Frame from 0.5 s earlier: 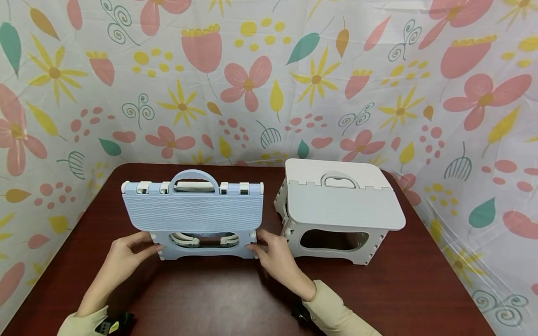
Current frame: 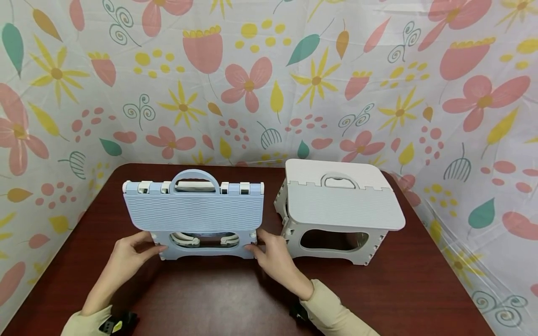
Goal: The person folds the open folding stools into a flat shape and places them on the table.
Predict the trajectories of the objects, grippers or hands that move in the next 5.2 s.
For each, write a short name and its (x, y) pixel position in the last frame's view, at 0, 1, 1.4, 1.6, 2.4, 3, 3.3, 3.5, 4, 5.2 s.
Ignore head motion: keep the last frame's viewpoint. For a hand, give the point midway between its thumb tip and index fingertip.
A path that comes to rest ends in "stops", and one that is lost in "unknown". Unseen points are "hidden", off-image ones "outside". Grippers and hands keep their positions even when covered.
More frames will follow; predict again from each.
left hand: (174, 242) (172, 242) (173, 241) (173, 241) (174, 229) (179, 232) stops
right hand: (256, 244) (255, 244) (254, 244) (255, 244) (264, 235) (256, 233) stops

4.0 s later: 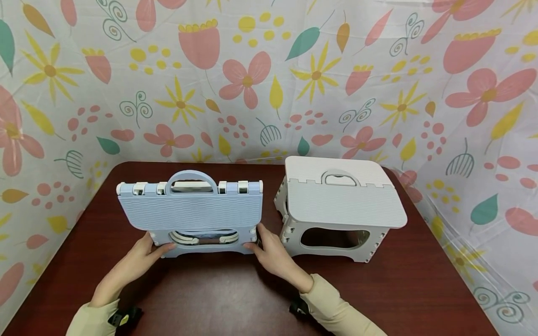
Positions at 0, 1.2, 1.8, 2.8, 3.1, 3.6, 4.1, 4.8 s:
left hand: (180, 232) (180, 231) (181, 238) (178, 237) (177, 237) (176, 238) (175, 239) (174, 241)

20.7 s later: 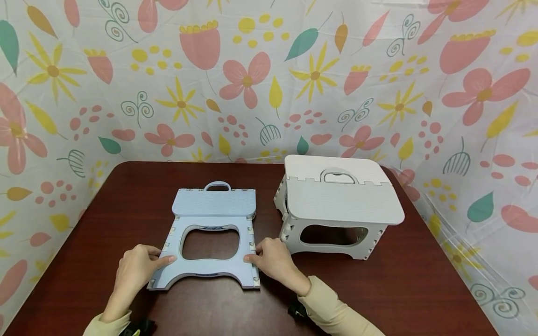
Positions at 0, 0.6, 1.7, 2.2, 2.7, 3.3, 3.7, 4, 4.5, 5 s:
left hand: (177, 256) (178, 255) (198, 240) (202, 245) (217, 246) (231, 246) (244, 252) (252, 250) (263, 245) (274, 237)
right hand: (259, 261) (260, 261) (274, 258) (287, 261) (297, 261) (310, 255) (321, 256) (332, 253) (346, 248) (365, 240)

